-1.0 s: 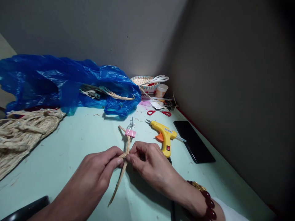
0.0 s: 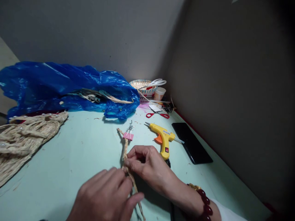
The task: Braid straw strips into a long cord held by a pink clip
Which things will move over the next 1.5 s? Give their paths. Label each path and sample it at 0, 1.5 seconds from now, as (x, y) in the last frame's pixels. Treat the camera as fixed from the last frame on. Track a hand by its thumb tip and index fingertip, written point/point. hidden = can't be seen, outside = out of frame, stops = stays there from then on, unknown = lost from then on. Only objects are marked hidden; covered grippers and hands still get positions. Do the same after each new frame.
right hand: (126, 163)/(127, 167) (132, 169)/(134, 170)

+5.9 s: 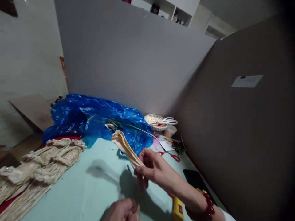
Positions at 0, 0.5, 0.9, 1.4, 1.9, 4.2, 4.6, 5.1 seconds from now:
braided straw cord with pink clip: hidden (140, 191) (141, 193) (136, 170) (135, 171) (135, 170) (136, 171) (137, 172)
wide straw husk strip: (129, 153) (137, 201) (137, 207) outside outside (140, 201) outside outside
right hand: (135, 168)/(140, 165) outside outside (147, 215)/outside (149, 216)/(155, 220) (127, 132)/(128, 127) (142, 179)/(145, 181) outside/(148, 217)

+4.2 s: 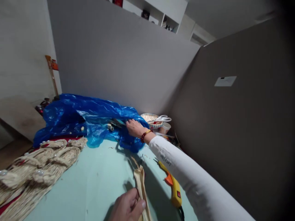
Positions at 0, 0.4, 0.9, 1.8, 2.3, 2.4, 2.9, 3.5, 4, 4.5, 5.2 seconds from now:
braided straw cord with pink clip: (136, 163) (136, 164) (138, 165) (140, 165) (140, 166) (140, 165) (144, 181) (145, 184) (143, 186) (144, 188) (144, 192)
wide straw husk strip: (142, 192) (142, 209) (141, 213) (140, 216) (141, 219) (141, 218) (191, 197) (206, 196) (215, 195) stops
thin straw strip: hidden hidden hidden hidden hidden hidden outside outside outside (152, 200) (156, 200)
left hand: (150, 199)/(141, 209) (147, 199)/(143, 208) (152, 209)/(150, 200) (153, 207)/(151, 199) (153, 207)/(151, 195) (152, 208)/(151, 196) (153, 208)/(148, 211) (155, 208)/(145, 213) (150, 199)/(146, 209) (152, 200)/(149, 204) (154, 210)/(148, 208)
right hand: (125, 130)/(125, 125) (144, 168)/(146, 171) (150, 206)/(151, 202) (149, 210)/(150, 200) (151, 212)/(153, 198) (152, 212)/(155, 196) (213, 191)/(210, 187) (212, 172)/(205, 170) outside (158, 202)/(158, 219) (155, 204)/outside

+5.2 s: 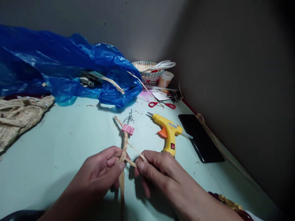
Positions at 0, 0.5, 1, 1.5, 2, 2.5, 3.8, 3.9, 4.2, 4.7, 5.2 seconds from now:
thin straw strip: (139, 155) (144, 154) (145, 156) (145, 157) (144, 155) (148, 154) (137, 173) (137, 173) (136, 170) (133, 170) (129, 165)
left hand: (134, 165)/(131, 161) (132, 165)/(128, 164) (137, 166)/(131, 167) (139, 166)/(133, 169) (138, 161)/(136, 157) (138, 165)/(135, 167) (139, 168)/(133, 167) (139, 170)/(133, 166) (139, 169)/(132, 167) (135, 164)/(127, 169) (132, 163)/(125, 168)
right hand: (136, 159)/(144, 189) (135, 166)/(142, 174) (133, 168)/(138, 174) (129, 170)/(134, 177) (131, 166)/(134, 170) (133, 171)/(137, 173) (143, 182)/(158, 204) (143, 181)/(159, 203) (147, 182)/(156, 195) (143, 181)/(150, 195) (134, 165)/(131, 175)

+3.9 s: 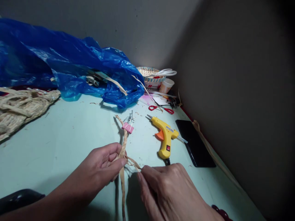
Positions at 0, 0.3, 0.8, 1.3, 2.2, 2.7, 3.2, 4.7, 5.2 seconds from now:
thin straw strip: (134, 168) (133, 166) (130, 166) (127, 160) hidden hidden hidden hidden hidden
left hand: (136, 165)/(131, 161) (135, 165)/(129, 163) (132, 160)/(125, 164) (129, 159)/(123, 163) (130, 157)/(122, 169) (128, 159)/(125, 174) (129, 162)/(123, 170) (122, 154)/(123, 151) (117, 172)/(121, 179)
right hand: (138, 176)/(151, 197) (142, 178)/(150, 191) (138, 176)/(144, 191) (132, 160)/(128, 170) (134, 173)/(127, 177) (135, 172)/(133, 185) (128, 181)/(116, 174) (123, 157)/(125, 169) (126, 158)/(121, 173)

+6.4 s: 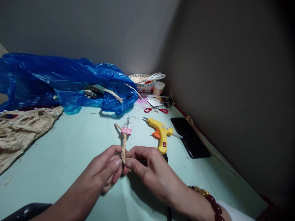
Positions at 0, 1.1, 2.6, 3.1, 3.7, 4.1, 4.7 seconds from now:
thin straw strip: hidden hidden (104, 139) (113, 162) (120, 161) (102, 168) (107, 166)
left hand: (126, 156)/(127, 151) (125, 160)/(125, 165) (103, 141)/(102, 139) (121, 159)/(120, 154) (123, 156)/(120, 165) (123, 158)/(123, 168) (126, 155)/(123, 166)
right hand: (128, 160)/(123, 171) (127, 154)/(125, 155) (124, 154)/(125, 155) (122, 154)/(124, 154) (122, 155)/(124, 153) (122, 157)/(124, 152) (120, 159)/(124, 158)

